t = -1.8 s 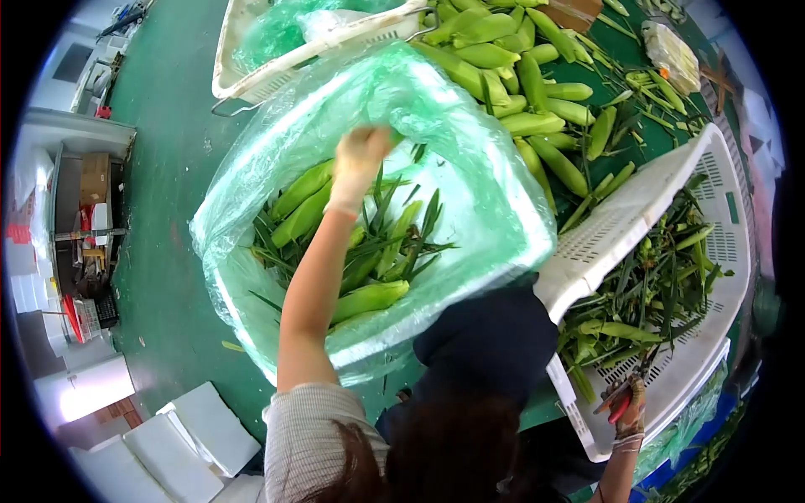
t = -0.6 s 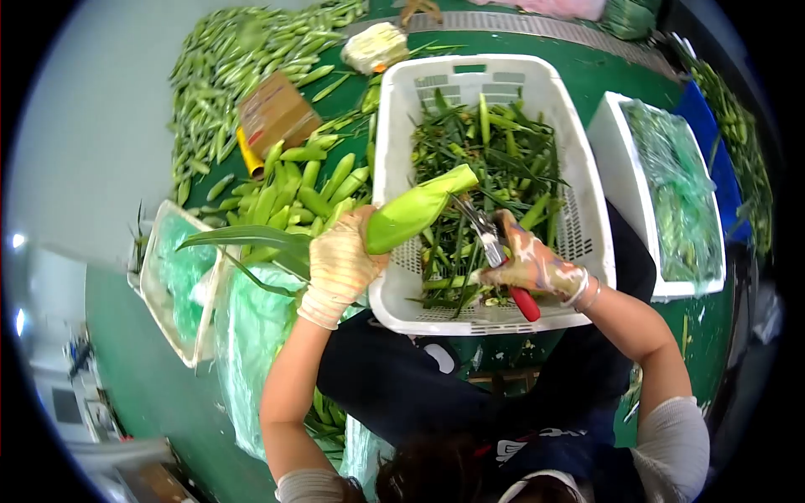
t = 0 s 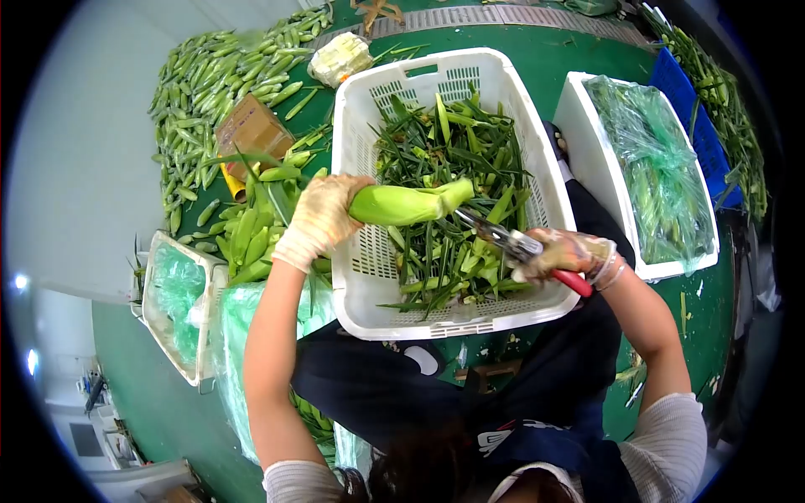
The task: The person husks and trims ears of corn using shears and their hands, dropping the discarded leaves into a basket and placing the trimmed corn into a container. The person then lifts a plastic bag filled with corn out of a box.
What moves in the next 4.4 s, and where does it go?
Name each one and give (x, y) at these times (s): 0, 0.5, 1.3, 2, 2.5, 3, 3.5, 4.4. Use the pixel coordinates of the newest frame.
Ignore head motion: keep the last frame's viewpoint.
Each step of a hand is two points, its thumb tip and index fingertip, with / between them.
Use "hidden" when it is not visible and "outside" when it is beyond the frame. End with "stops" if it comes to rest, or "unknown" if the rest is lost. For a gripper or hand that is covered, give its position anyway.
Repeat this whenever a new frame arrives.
red-handled pruning shears: (518, 244) (489, 230) (476, 250) (483, 247) (490, 262) (505, 252) (488, 262) (493, 292)
ear of corn in green husk: (396, 205) (413, 204) (408, 261) (410, 256) (406, 259) (245, 241) hidden hidden
ear of corn in green husk: (273, 391) (273, 391) (273, 391) (273, 391) (273, 391) (273, 391) (273, 391) (207, 331)
left hand: (364, 219)/(370, 188) (386, 194)/(364, 181) (361, 202)/(361, 185) (428, 254)/(410, 225) (411, 273)/(432, 256) (220, 251)/(226, 241) (266, 339)/(270, 338) (203, 328)/(212, 309)
right hand: (517, 278)/(515, 266) (473, 255)/(481, 216) (451, 282)/(473, 249) (470, 273)/(471, 236) (483, 296)/(464, 270) (504, 257)/(500, 273) (485, 269)/(477, 260) (492, 321)/(478, 264)

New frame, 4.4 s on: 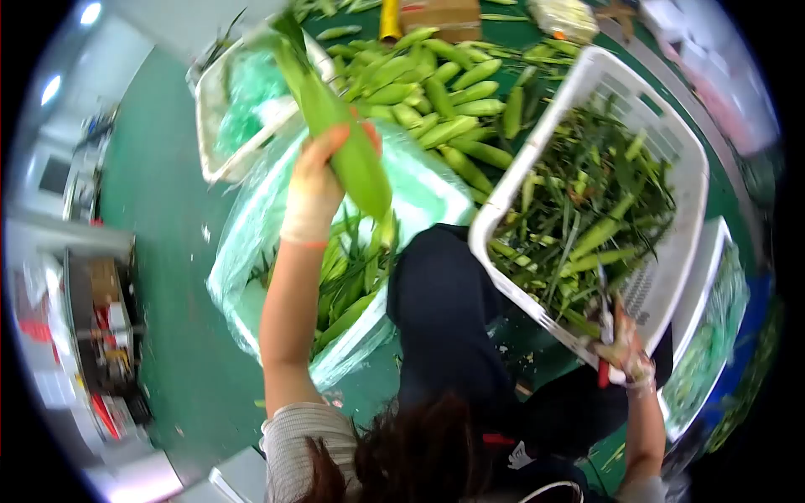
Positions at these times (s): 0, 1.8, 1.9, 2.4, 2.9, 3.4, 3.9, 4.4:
red-handled pruning shears: (606, 327) (611, 299) (610, 296) (586, 304) (594, 306) (622, 264) (652, 297) (624, 286)
ear of corn in green husk: (340, 138) (477, 83) (430, 74) hidden hidden hidden hidden hidden
ear of corn in green husk: hidden (295, 240) (295, 240) (293, 231) (312, 233) (584, 188) (639, 234) (619, 231)
left hand: (335, 130)/(358, 118) (430, 52)/(442, 53) (393, 64)/(406, 59) (294, 247)/(285, 248) (312, 265)/(292, 255) (493, 181)/(516, 143) (573, 167)/(612, 164) (582, 229)/(596, 188)
right hand: (589, 348)/(611, 295) (598, 317)/(595, 305) (598, 312)/(592, 300) (578, 313)/(579, 307) (579, 326)/(589, 293) (601, 282)/(603, 252) (634, 302)/(641, 292) (609, 298)/(634, 275)

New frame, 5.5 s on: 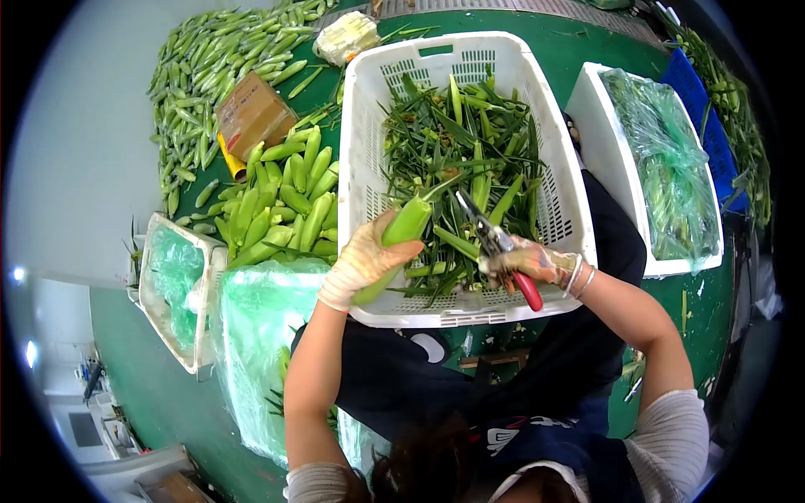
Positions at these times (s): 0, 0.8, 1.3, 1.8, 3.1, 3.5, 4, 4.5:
red-handled pruning shears: (496, 241) (514, 249) (514, 270) (518, 271) (545, 260) (455, 243) (510, 222) (544, 174)
ear of corn in green husk: (395, 244) (234, 226) hidden hidden hidden hidden hidden hidden
ear of corn in green husk: hidden hidden hidden hidden (232, 394) (299, 207) (390, 194) (425, 199)
left hand: (419, 250)/(410, 220) (214, 237)/(223, 226) (272, 361)/(274, 366) (295, 385)/(280, 378) (249, 426)/(233, 421) (293, 279)/(269, 238) (351, 247)/(347, 219) (372, 230)/(341, 181)
right hand: (481, 267)/(484, 264) (511, 254)/(506, 266) (505, 264)/(509, 264) (512, 278)/(512, 263) (535, 281)/(534, 257) (443, 279)/(461, 213) (501, 243)/(510, 231) (511, 186)/(524, 170)

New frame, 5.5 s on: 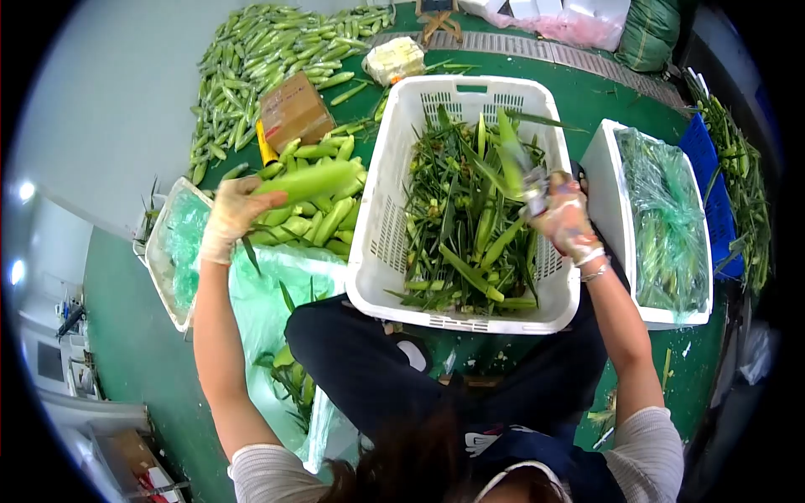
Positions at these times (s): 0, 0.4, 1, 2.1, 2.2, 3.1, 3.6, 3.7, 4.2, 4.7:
red-handled pruning shears: (535, 195) (473, 240) (495, 254) (490, 255) (487, 260) (421, 308) (463, 279) (476, 282) (501, 262) (467, 251)
ear of corn in green husk: (306, 184) (433, 216) (439, 235) (246, 202) hidden hidden hidden hidden hidden hidden
ear of corn in green husk: hidden hidden hidden (220, 327) (220, 327) (267, 230) (393, 220) (397, 225) (420, 234) (424, 238)
left hand: (277, 194)/(266, 204) (400, 137)/(400, 96) (441, 251)/(433, 233) (231, 215)/(240, 204) (219, 238)/(225, 228) (207, 233)/(210, 223) (329, 200)/(338, 202) (334, 196)/(346, 201) (352, 163)/(372, 170) (399, 182)/(401, 180)
right hand: (531, 206)/(548, 183) (443, 260)/(456, 230) (482, 281)/(485, 253) (489, 267)/(492, 275) (484, 264)/(489, 272) (400, 334)/(430, 273) (445, 290)/(466, 264) (459, 298)/(476, 282) (478, 280)/(491, 255) (434, 282)/(445, 255)

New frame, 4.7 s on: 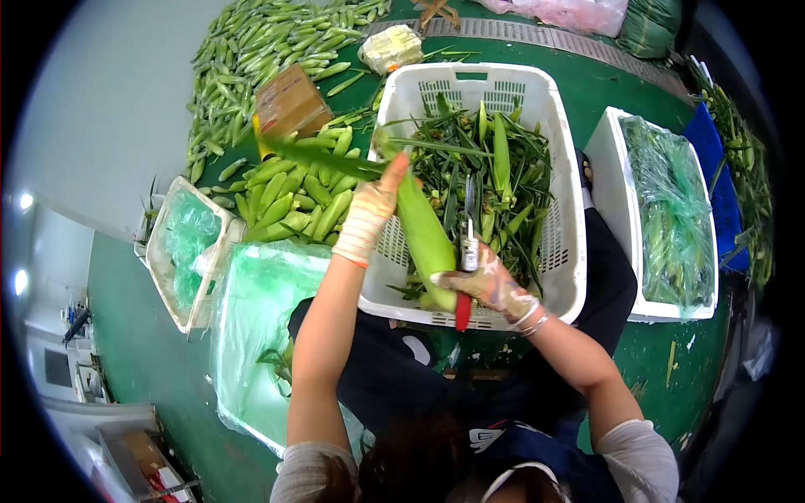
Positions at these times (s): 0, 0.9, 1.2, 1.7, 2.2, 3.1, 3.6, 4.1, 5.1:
red-handled pruning shears: (469, 249) (495, 260) (514, 260) (504, 274) (501, 280) (460, 238) (496, 242) (506, 248) (516, 262)
ear of corn in green husk: (424, 235) (407, 279) (363, 230) (251, 180) hidden hidden hidden hidden hidden
ear of corn in green husk: hidden hidden hidden (282, 331) (301, 336) (399, 180) (409, 207) (409, 223) hidden
left hand: (396, 177)/(399, 174) (432, 280)/(437, 275) (374, 210)/(383, 207) (237, 191)/(243, 180) (298, 340)/(293, 338) (372, 202)/(360, 179) (426, 218)/(413, 198) (415, 237)/(422, 222) (234, 207)/(238, 203)
right hand: (435, 282)/(447, 252) (492, 281)/(495, 282) (508, 286)/(505, 269) (499, 285)/(496, 281) (500, 286)/(499, 289) (435, 262)/(450, 224) (484, 267)/(503, 232) (491, 274)/(493, 265) (514, 261)/(510, 273)

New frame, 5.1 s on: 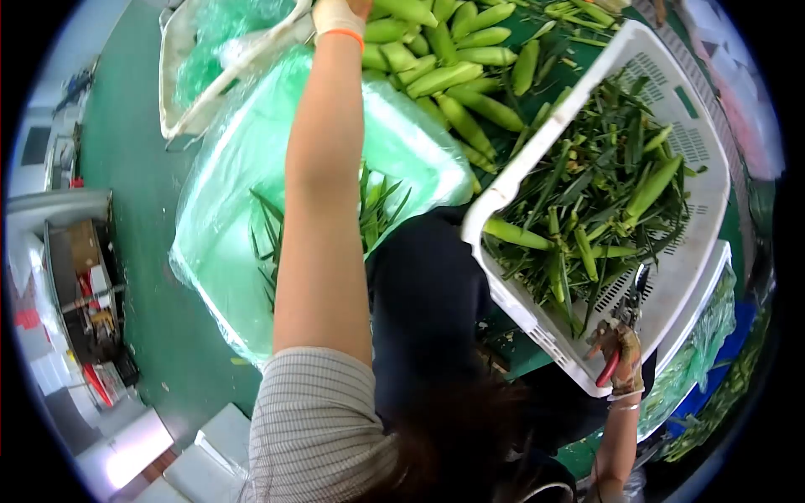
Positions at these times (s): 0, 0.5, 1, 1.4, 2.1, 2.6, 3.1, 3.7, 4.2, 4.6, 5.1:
red-handled pruning shears: (623, 324) (613, 325) (586, 351) (633, 318) (665, 325) (635, 314) (646, 329) (635, 333) (638, 299) (614, 328) (614, 337)
ear of corn in green husk: hidden (318, 215) (317, 169) (629, 245) (692, 248) (611, 181) (610, 253) (643, 278) (499, 23) hidden hidden
left hand: outside (304, 234)/(299, 221) (277, 239)/(287, 179) (567, 303)/(612, 211) (686, 232)/(681, 184) (628, 199)/(622, 162) (623, 279)/(639, 232) (677, 266)/(660, 243) outside (283, 129)/(299, 130) (283, 260)/(273, 242)
right hand: (624, 326)/(606, 324) (614, 328)/(600, 328) (555, 362)/(602, 300) (607, 347)/(636, 302) (646, 327)/(674, 315) (617, 334)/(643, 314) (625, 354)/(642, 323) (617, 363)/(615, 317) (640, 305)/(620, 299) (615, 324)/(606, 323) (596, 346)/(610, 328)

